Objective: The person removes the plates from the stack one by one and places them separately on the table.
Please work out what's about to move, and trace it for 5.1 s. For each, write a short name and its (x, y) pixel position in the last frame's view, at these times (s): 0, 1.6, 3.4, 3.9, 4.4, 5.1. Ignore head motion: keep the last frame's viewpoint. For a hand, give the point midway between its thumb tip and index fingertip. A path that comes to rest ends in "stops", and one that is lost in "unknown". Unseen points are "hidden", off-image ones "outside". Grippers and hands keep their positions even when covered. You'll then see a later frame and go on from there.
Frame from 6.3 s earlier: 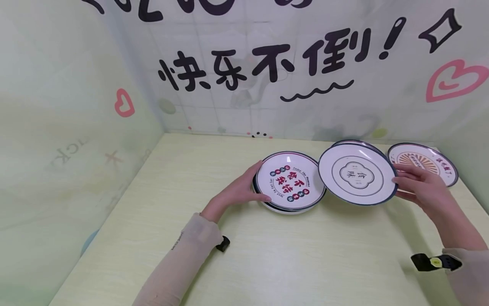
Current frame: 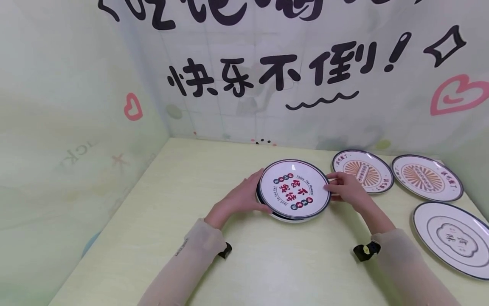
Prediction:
white plate with red characters and colored circles: (294, 189) (336, 181) hidden hidden (372, 226) (372, 226)
right hand: (317, 182) (362, 177) unknown

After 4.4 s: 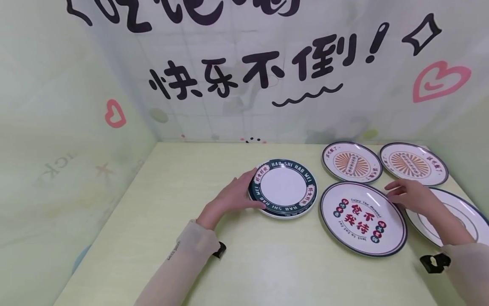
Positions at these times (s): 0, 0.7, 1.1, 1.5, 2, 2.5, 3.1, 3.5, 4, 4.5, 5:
small plate with green lettered rim: (283, 186) (283, 186) (283, 186) (283, 186) (283, 186) (283, 185) (281, 186) (281, 186) (278, 185) (272, 185) (267, 185)
left hand: (254, 186) (253, 182) (251, 179) (248, 177) (247, 180) (247, 180) (246, 180) (246, 180) (243, 179) (238, 177) (232, 176)

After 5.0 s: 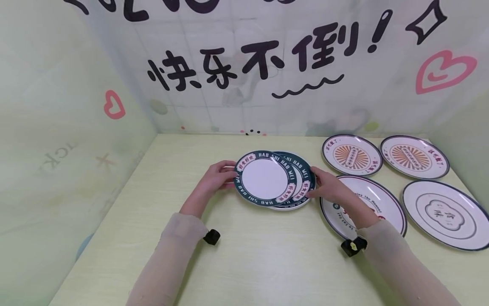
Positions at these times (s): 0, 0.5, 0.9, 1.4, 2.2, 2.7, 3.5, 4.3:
small plate with green lettered rim: (265, 178) (253, 169) (241, 156) (228, 147) (226, 153) (230, 153) stops
left hand: (231, 168) (218, 163) (207, 157) (196, 154) (198, 159) (201, 159) (202, 162) (208, 159)

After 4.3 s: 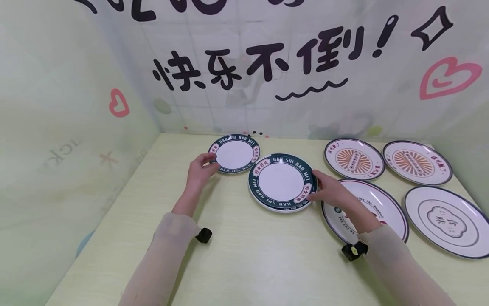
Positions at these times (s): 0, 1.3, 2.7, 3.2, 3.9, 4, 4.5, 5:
small plate with green lettered rim: (281, 181) (281, 181) (280, 181) (280, 181) (274, 180) (272, 180) (264, 179) (253, 172)
left hand: (211, 159) (240, 170) (246, 175) (245, 175) (239, 171) (237, 170) (230, 168) (218, 164)

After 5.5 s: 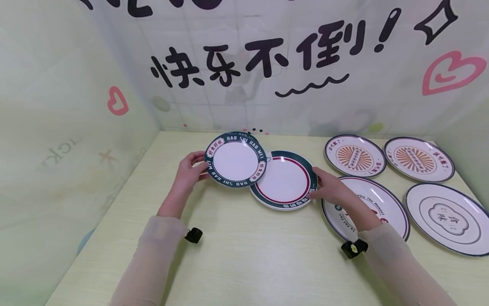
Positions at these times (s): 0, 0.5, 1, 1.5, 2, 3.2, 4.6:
small plate with green lettered rim: (235, 160) (218, 155) (201, 150) (188, 148) (180, 149) stops
left hand: (200, 158) (183, 157) (167, 156) (157, 158) (153, 162) (157, 164) (200, 156)

